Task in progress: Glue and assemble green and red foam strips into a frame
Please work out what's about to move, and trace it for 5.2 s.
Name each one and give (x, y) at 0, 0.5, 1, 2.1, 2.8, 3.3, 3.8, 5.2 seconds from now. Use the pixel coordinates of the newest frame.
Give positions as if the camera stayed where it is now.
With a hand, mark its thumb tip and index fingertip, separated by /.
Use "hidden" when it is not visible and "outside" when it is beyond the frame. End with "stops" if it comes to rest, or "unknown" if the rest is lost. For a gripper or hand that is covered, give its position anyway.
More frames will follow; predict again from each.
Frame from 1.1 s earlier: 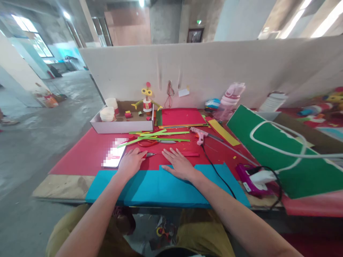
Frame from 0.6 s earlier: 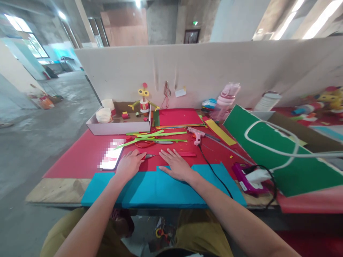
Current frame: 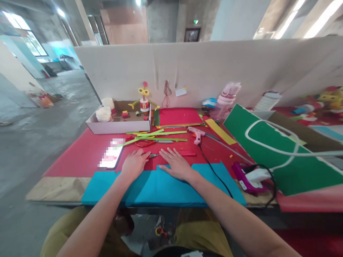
craft knife with gray tip: (151, 156) (151, 156) (152, 157) (148, 156) (150, 157) (155, 156) (155, 157) (159, 157)
left hand: (146, 159)/(149, 153) (145, 160)/(149, 153) (147, 160)/(151, 153) (143, 159)/(147, 152) (146, 159)/(149, 153) (149, 160)/(153, 153) (149, 161)/(153, 154) (154, 161)/(158, 154)
right hand: (160, 168)/(159, 152) (167, 165)/(165, 152) unknown

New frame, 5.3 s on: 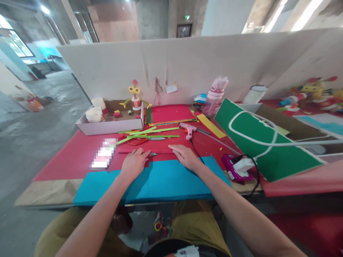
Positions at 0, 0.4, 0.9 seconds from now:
right hand: (172, 151)/(165, 146) (170, 155)/(163, 153) (170, 155)/(163, 153)

